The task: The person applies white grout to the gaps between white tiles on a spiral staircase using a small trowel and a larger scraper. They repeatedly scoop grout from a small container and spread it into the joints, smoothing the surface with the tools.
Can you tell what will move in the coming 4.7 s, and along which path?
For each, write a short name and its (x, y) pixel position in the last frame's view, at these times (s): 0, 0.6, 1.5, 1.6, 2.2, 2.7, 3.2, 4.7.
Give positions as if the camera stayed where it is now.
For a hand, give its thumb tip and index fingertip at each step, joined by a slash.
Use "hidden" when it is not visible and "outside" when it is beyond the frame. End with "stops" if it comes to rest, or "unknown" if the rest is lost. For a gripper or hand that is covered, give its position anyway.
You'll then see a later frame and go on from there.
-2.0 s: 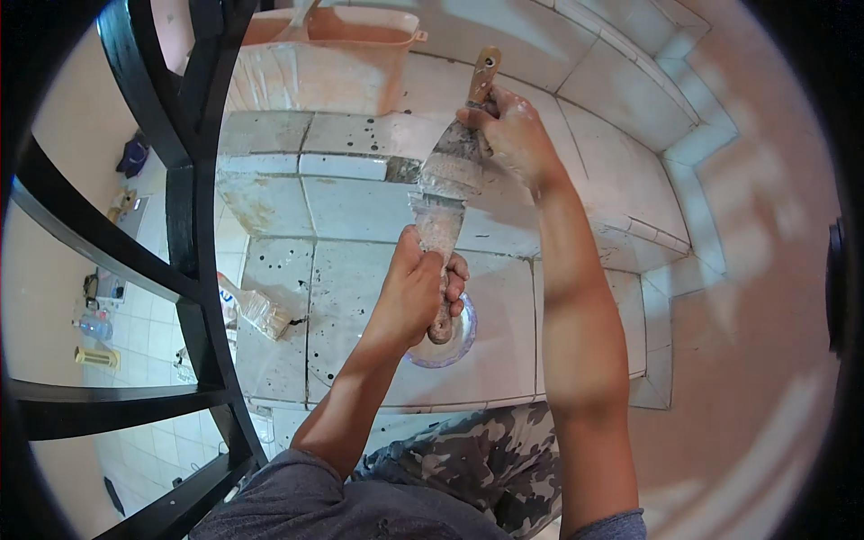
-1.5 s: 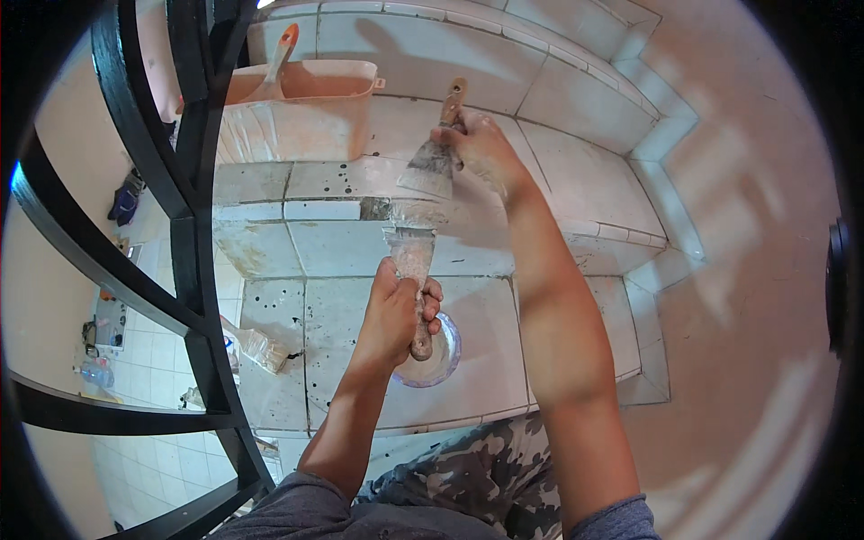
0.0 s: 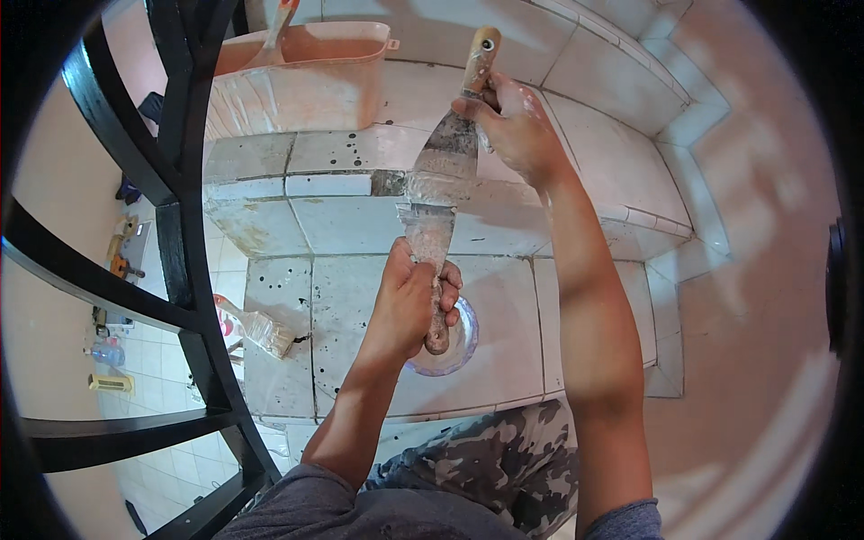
scraper with yellow wooden handle: (460, 121) (468, 123) (453, 120) (455, 122) (463, 117) (485, 109) (518, 131) (496, 157)
right hand: (456, 102)/(464, 94) (462, 109)/(469, 104) (447, 97)/(462, 101) (446, 98)/(461, 101) (456, 99)/(468, 107) (477, 93)/(489, 101) (515, 113)/(530, 116) (486, 158)/(504, 138)

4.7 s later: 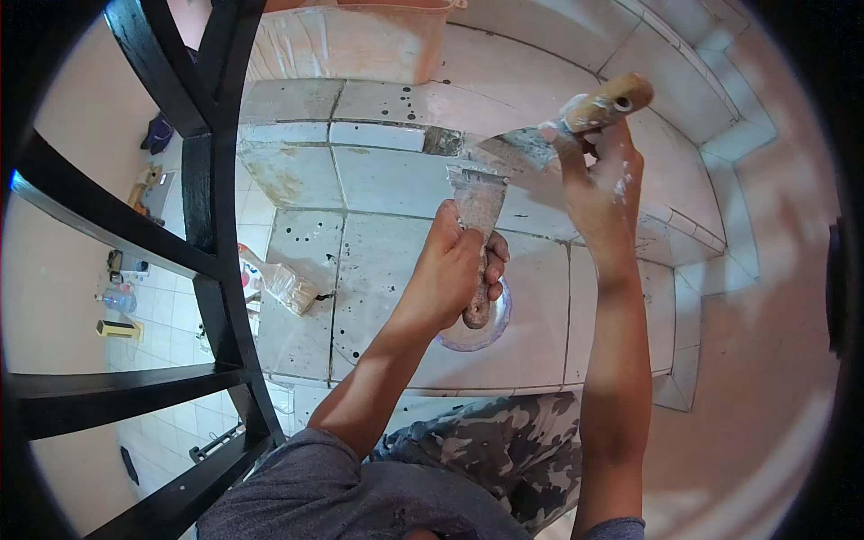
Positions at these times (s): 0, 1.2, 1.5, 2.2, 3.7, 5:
scraper with dark, grout-stained handle: (477, 234) (477, 231) (471, 234) (456, 244) (469, 237) (472, 236)
scraper with yellow wooden handle: (556, 132) (528, 156) (580, 194) (515, 205) (520, 103) (533, 115)
left hand: (482, 232)/(489, 213) (480, 229)/(483, 218) (475, 234)/(481, 217) (460, 242)/(462, 236) (472, 236)/(478, 224) (476, 235)/(483, 217)
right hand: (546, 132)/(566, 115) (539, 157)/(551, 141) (570, 195)/(587, 184) (519, 227)/(520, 212) (516, 98)/(527, 82) (528, 113)/(546, 98)

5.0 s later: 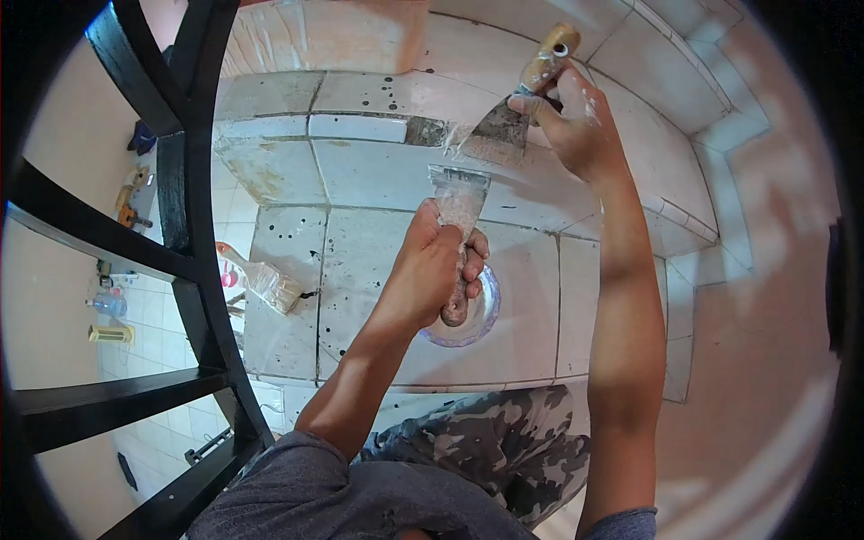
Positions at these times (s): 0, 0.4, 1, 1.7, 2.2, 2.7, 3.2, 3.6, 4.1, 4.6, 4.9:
scraper with yellow wooden handle: (520, 104) (540, 111) (514, 101) (556, 132) (508, 187) (573, 180) (586, 196) (575, 181) (578, 177) stops
left hand: (461, 229)/(469, 210) (461, 228)/(464, 220) (458, 229)/(466, 215) (460, 230)/(469, 212) (450, 238)/(457, 226) (448, 236)/(457, 221) (448, 236)/(455, 225) (447, 237)/(455, 225) (452, 236)/(461, 224) stops
right hand: (514, 103)/(533, 87) (534, 109)/(549, 92) (513, 104)/(530, 90) (555, 140)/(570, 117) (510, 196)/(512, 194) (568, 178)/(583, 178) (591, 194)/(599, 196) (585, 184)/(596, 188) (587, 175)/(595, 174) (591, 171)/(600, 171) (584, 168)/(593, 171)

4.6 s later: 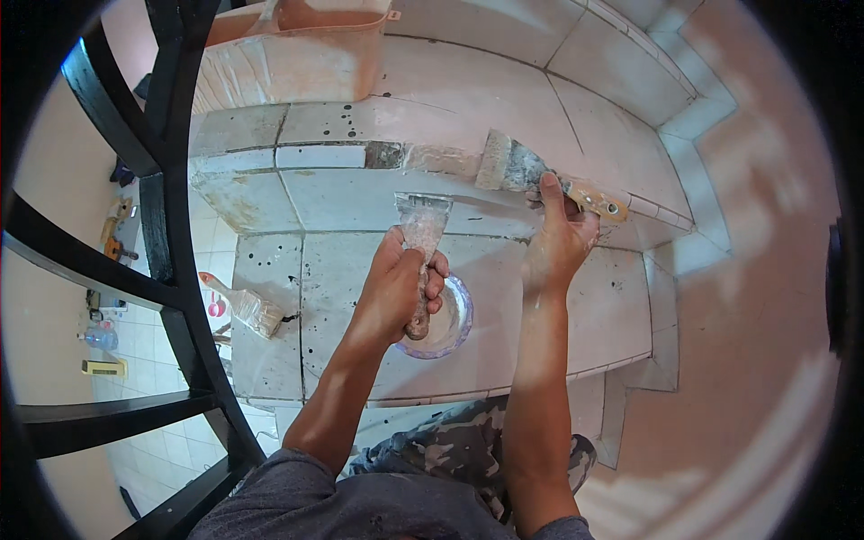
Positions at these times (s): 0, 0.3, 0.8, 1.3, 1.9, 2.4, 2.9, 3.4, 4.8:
scraper with dark, grout-stained handle: (420, 254) (423, 253) (420, 253) (419, 255) (424, 253) (418, 257) (413, 260) (400, 262) (398, 263)
scraper with yellow wooden handle: (545, 180) (539, 177) (499, 134) (577, 159) (596, 172) (453, 187) (516, 241) (458, 240) (507, 224)
left hand: (422, 251)/(430, 241) (423, 252)/(431, 240) (422, 250)/(430, 238) (422, 250)/(428, 237) (426, 248)/(433, 238) (418, 251)/(427, 241) (413, 254)/(420, 245) (397, 259)/(409, 250) (398, 259)/(410, 250)
right hand: (551, 175)/(561, 174) (544, 173)/(554, 174) (504, 124)/(524, 126) (581, 144)/(592, 148) (599, 160)/(609, 164) (444, 191)/(468, 192) (505, 247)/(520, 249) (461, 256)/(458, 239) (501, 226)/(517, 217)

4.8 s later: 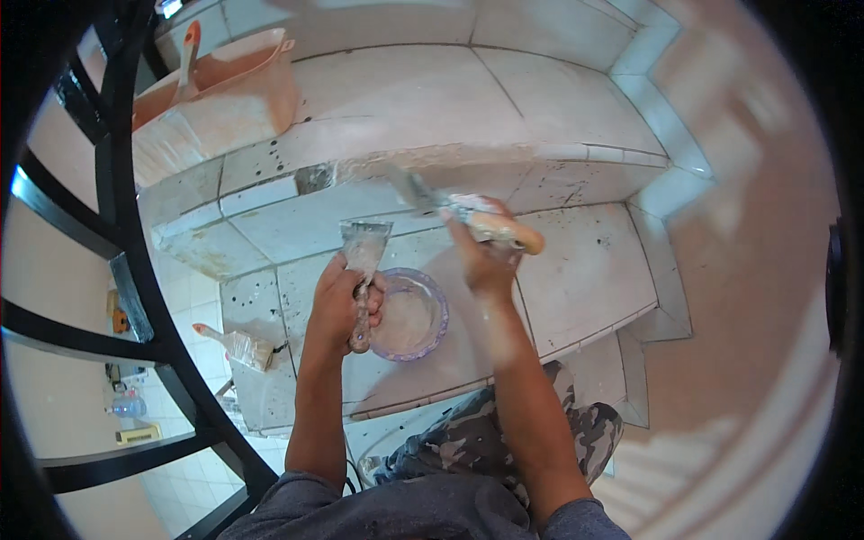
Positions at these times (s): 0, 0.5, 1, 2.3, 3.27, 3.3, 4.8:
scraper with yellow wooden handle: (456, 211) (552, 203) (509, 168) (444, 90) (429, 106) (439, 105) (519, 214)
right hand: (450, 214)/(466, 201) (547, 205)/(560, 199) (507, 175)/(525, 154) (434, 82)/(442, 59) (433, 93)/(440, 86) (442, 94)/(449, 88) (506, 218)/(524, 211)

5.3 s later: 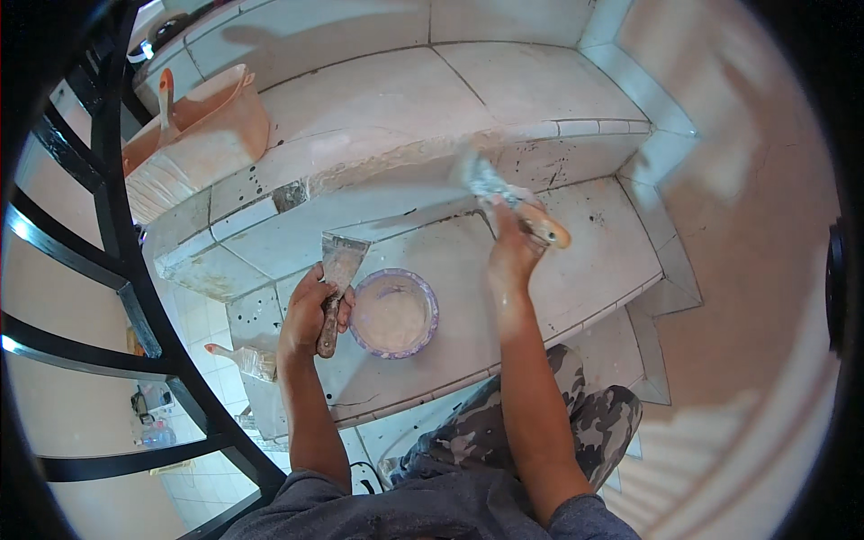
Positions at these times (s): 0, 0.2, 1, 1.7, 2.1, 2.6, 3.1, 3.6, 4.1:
scraper with dark, grout-stained handle: (336, 288) (329, 290) (277, 241) (205, 248) (205, 246) (209, 246) (196, 253) stops
scraper with yellow wooden handle: (506, 196) (538, 198) (496, 213) (453, 224) (421, 227) (409, 230) (338, 269) (389, 220) (493, 247)
left hand: (331, 283)/(343, 271) (325, 286)/(338, 273) (263, 239)/(286, 206) (182, 252)/(199, 197) (182, 251)/(200, 199) (184, 250)/(208, 199) (173, 262)/(193, 202) (171, 260)/(188, 204) (171, 254)/(193, 201)
right hand: (497, 200)/(513, 192) (531, 201)/(545, 195) (478, 215)/(488, 206) (443, 229)/(444, 204) (411, 235)/(410, 204) (396, 241)/(395, 207) (337, 275)/(322, 254) (380, 228)/(387, 209) (481, 253)/(492, 232)

